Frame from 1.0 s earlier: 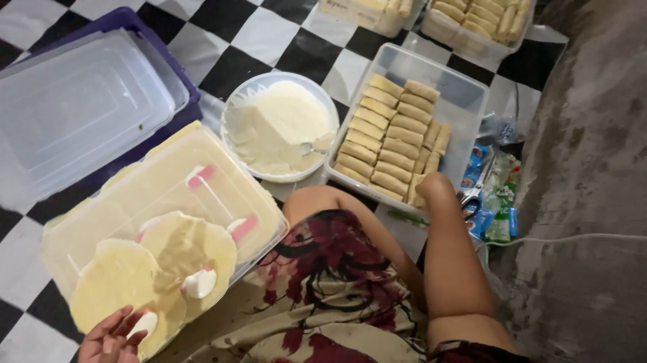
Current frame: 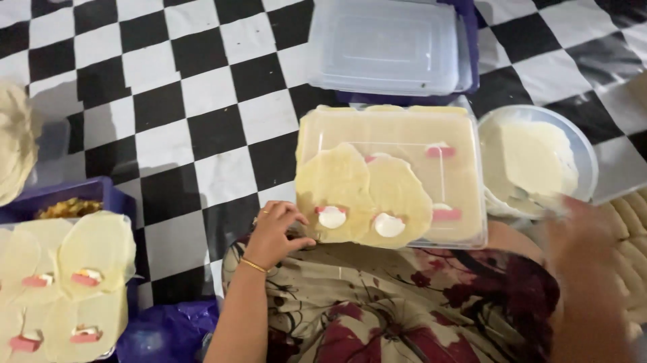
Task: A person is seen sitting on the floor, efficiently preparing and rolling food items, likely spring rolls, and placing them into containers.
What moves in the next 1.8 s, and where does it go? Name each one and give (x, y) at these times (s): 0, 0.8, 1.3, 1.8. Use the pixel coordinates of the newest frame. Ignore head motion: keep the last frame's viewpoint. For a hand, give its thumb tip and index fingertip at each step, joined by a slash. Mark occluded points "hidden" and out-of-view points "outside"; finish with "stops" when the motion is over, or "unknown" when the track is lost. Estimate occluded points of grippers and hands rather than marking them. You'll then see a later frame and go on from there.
round yellow wrapper with sausage and mayonnaise filling: (333, 193) (332, 175) (331, 180) (337, 177)
left hand: (313, 242)/(304, 227) (320, 199)/(315, 197) (301, 217)/(302, 206) (317, 209)/(319, 199)
right hand: (545, 231)/(553, 215) (348, 195)/(348, 190) (326, 214)/(320, 208) (349, 202)/(339, 184)

